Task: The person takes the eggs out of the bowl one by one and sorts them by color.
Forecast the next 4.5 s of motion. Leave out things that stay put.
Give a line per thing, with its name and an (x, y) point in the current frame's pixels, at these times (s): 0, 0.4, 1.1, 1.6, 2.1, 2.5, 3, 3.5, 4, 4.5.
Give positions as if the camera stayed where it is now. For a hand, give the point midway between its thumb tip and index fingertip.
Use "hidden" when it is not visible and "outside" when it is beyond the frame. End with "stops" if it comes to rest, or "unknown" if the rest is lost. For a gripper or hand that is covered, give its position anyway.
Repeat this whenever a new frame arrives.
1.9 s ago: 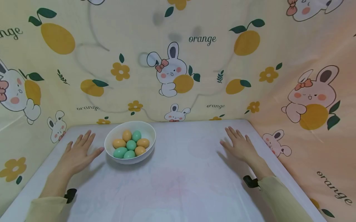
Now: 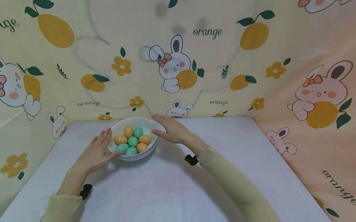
orange egg: (145, 140) (145, 140) (144, 139) (144, 139) (144, 140) (144, 138) (148, 133) (163, 126) (177, 127) (183, 131)
right hand: (155, 123) (147, 132) (145, 139) (145, 141) (146, 141) (146, 140) (149, 133) (165, 127) (179, 126) (184, 130)

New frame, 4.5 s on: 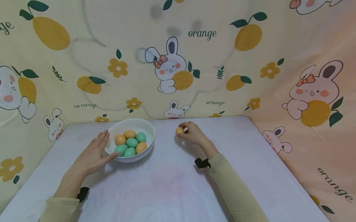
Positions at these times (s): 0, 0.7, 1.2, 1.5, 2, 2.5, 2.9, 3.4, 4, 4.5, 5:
right hand: (181, 131) (184, 134) (182, 129) (173, 124) (151, 130) (142, 140) (142, 145) (140, 149) (139, 149) stops

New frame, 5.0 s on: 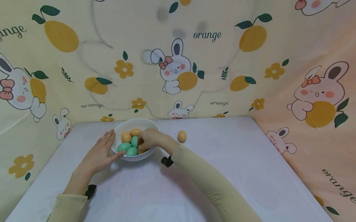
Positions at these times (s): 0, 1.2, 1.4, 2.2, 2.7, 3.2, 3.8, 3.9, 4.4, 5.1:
orange egg: (142, 149) (141, 145) (140, 143) (153, 129) (175, 126) (190, 127) (193, 134) stops
right hand: (142, 149) (141, 144) (140, 142) (154, 129) (175, 125) (190, 126) (195, 131) stops

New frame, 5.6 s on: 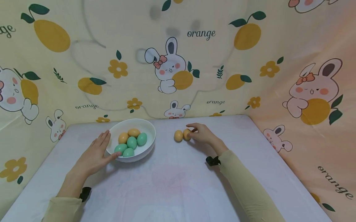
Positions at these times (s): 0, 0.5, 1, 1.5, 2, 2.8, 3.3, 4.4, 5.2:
right hand: (190, 130) (183, 125) (165, 121) (146, 124) (136, 130) (134, 135) (134, 136) (134, 134) (139, 130)

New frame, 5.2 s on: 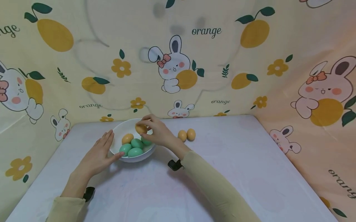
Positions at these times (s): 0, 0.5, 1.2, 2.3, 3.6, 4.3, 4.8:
orange egg: (141, 128) (158, 124) (186, 122) (200, 131) (200, 135) stops
right hand: (143, 130) (160, 124) (188, 123) (203, 129) (201, 132) (202, 129) (195, 125)

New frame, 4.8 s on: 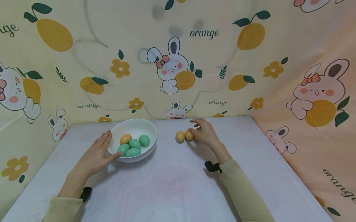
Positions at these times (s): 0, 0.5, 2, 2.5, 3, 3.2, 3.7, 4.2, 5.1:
right hand: (193, 125) (177, 123) (131, 133) (126, 138) (126, 139) (126, 139) (126, 140) (126, 138) (129, 134)

